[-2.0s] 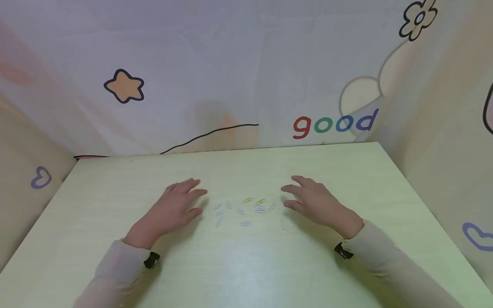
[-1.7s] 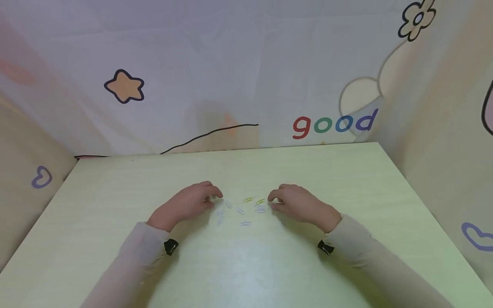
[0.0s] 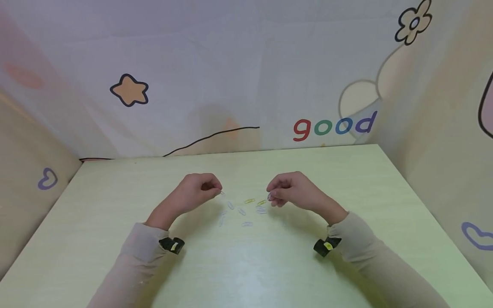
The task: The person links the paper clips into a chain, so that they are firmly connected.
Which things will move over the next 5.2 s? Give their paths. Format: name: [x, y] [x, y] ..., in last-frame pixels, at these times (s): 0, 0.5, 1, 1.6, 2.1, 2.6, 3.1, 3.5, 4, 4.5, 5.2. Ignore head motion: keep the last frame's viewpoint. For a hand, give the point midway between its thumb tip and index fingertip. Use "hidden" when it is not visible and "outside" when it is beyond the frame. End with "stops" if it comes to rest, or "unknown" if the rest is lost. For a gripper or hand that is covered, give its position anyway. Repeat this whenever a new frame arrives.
pale lilac paper clip: [224, 193] [231, 182] [238, 179] [243, 181] [245, 179] [239, 179] [230, 179] [223, 178] [222, 178] [223, 179] [225, 183]
pale lilac paper clip: [268, 198] [257, 192] [246, 183] [254, 173] [248, 173] [244, 176] [243, 177] [233, 176] [230, 174] [232, 176] [234, 180]
yellow paper clip: [262, 202] [262, 202] [262, 202] [262, 202] [262, 202] [262, 202] [262, 202] [262, 202] [262, 202] [261, 204] [257, 187]
left hand: [225, 189] [230, 179] [236, 179] [240, 184] [243, 188] [240, 181] [230, 182] [225, 181] [225, 180] [225, 181] [228, 184]
right hand: [271, 191] [261, 189] [252, 183] [259, 171] [255, 171] [252, 175] [256, 179] [263, 191] [265, 200] [266, 200] [262, 185]

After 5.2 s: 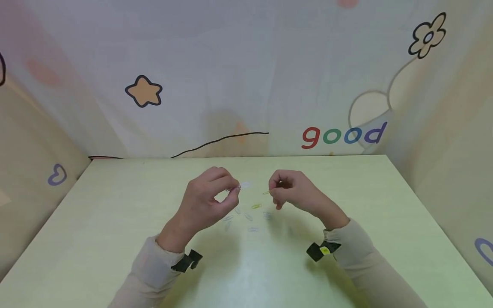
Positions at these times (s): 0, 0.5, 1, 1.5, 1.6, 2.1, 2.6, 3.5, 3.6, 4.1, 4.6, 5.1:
pale lilac paper clip: [237, 187] [247, 194] [246, 195] [249, 196] [250, 195] [250, 195] [241, 188] [250, 199] [257, 204] [256, 222] hidden hidden
pale lilac paper clip: [246, 185] [256, 192] [255, 193] [256, 194] [256, 194] [255, 194] [250, 188] [258, 195] [262, 198] [258, 213] [245, 205] [222, 186]
yellow paper clip: [267, 192] [269, 190] [267, 190] [264, 193] [264, 194] [264, 195] [267, 189] [274, 191] [276, 192] [269, 204] [263, 203] [235, 183]
left hand: [239, 188] [246, 195] [246, 195] [249, 196] [251, 195] [255, 194] [245, 190] [254, 200] [259, 202] [262, 210] [250, 206] [229, 189]
right hand: [272, 190] [272, 187] [271, 189] [267, 194] [267, 195] [265, 197] [267, 196] [276, 192] [277, 193] [270, 201] [269, 200] [272, 196]

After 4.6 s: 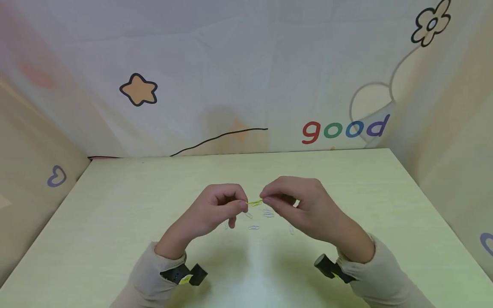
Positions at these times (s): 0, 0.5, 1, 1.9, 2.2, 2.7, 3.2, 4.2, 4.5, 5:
pale lilac paper clip: [243, 204] [218, 184] hidden hidden hidden hidden hidden hidden hidden hidden
yellow paper clip: [255, 202] [229, 182] [221, 172] [229, 175] [231, 176] [233, 177] [238, 181] [248, 193] [249, 195] [246, 191]
pale lilac paper clip: [268, 211] [268, 211] [268, 211] [275, 210] [277, 210] [278, 212] [276, 204] [266, 190] [260, 190] [256, 195]
left hand: [248, 205] [226, 187] [220, 177] [228, 181] [230, 182] [231, 184] [234, 188] [242, 197] [241, 200] [237, 197]
right hand: [266, 198] [271, 194] [272, 203] [278, 203] [281, 206] [281, 208] [280, 201] [266, 187] [264, 185] [261, 190]

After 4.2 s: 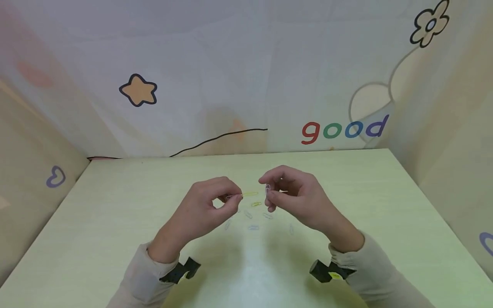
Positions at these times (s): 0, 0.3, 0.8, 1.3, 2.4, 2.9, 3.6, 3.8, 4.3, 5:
yellow paper clip: [249, 193] [249, 196] [246, 192] [253, 196] hidden hidden [225, 193] [227, 194] [231, 194] [234, 197]
pale lilac paper clip: [267, 191] [262, 190] [259, 195] [265, 191] [241, 192] [237, 184] [241, 187] [244, 188] [247, 190] [252, 193]
pale blue paper clip: [268, 216] [268, 216] [268, 216] [268, 216] [268, 216] [268, 216] [263, 213] [262, 205] [259, 195] [264, 187]
left hand: [242, 198] [241, 200] [238, 197] [250, 202] [238, 196] [235, 190] [238, 195] [240, 195] [243, 197] [247, 200]
right hand: [266, 188] [264, 186] [262, 190] [271, 183] [266, 187] [269, 210] [268, 210] [266, 202] [262, 194] [269, 187]

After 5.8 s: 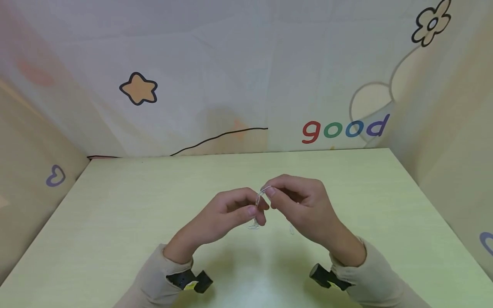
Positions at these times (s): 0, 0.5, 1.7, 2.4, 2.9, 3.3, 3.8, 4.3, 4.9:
yellow paper clip: [255, 212] hidden hidden hidden hidden [226, 204] [233, 212] [236, 214] [230, 209]
pale lilac paper clip: [259, 198] [247, 200] [216, 181] [225, 186] [232, 191] [242, 200] [247, 209] [249, 211] [244, 206]
pale blue paper clip: [267, 188] [259, 194] [226, 180] [237, 186] [245, 191] [256, 200] [263, 208] [266, 210] [261, 206]
white paper clip: [292, 229] [292, 229] [292, 229] [282, 224] [283, 205] [280, 204] [277, 208] stops
left hand: [263, 206] [251, 202] [226, 183] [234, 188] [242, 193] [252, 202] [258, 213] [259, 215] [256, 209]
right hand: [267, 192] [261, 194] [289, 221] [284, 221] [282, 200] [281, 201] [280, 208] stops

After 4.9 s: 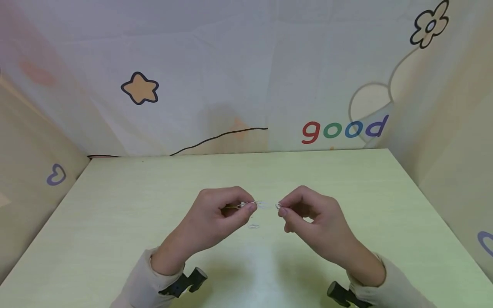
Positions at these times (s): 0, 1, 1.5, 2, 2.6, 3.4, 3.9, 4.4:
pale blue paper clip: [262, 204] [268, 207] [268, 208] [273, 206] [272, 204] [275, 209] [273, 210] [269, 214]
white paper clip: [277, 206] [281, 208] [282, 210] [286, 209] [290, 205] [286, 208] [283, 211] [278, 219]
left hand: [256, 208] [262, 208] [262, 206] [268, 205] [267, 205] [269, 209] stops
right hand: [280, 208] [281, 210] [283, 212] [287, 209] [288, 206] [287, 210] [282, 212] [279, 218]

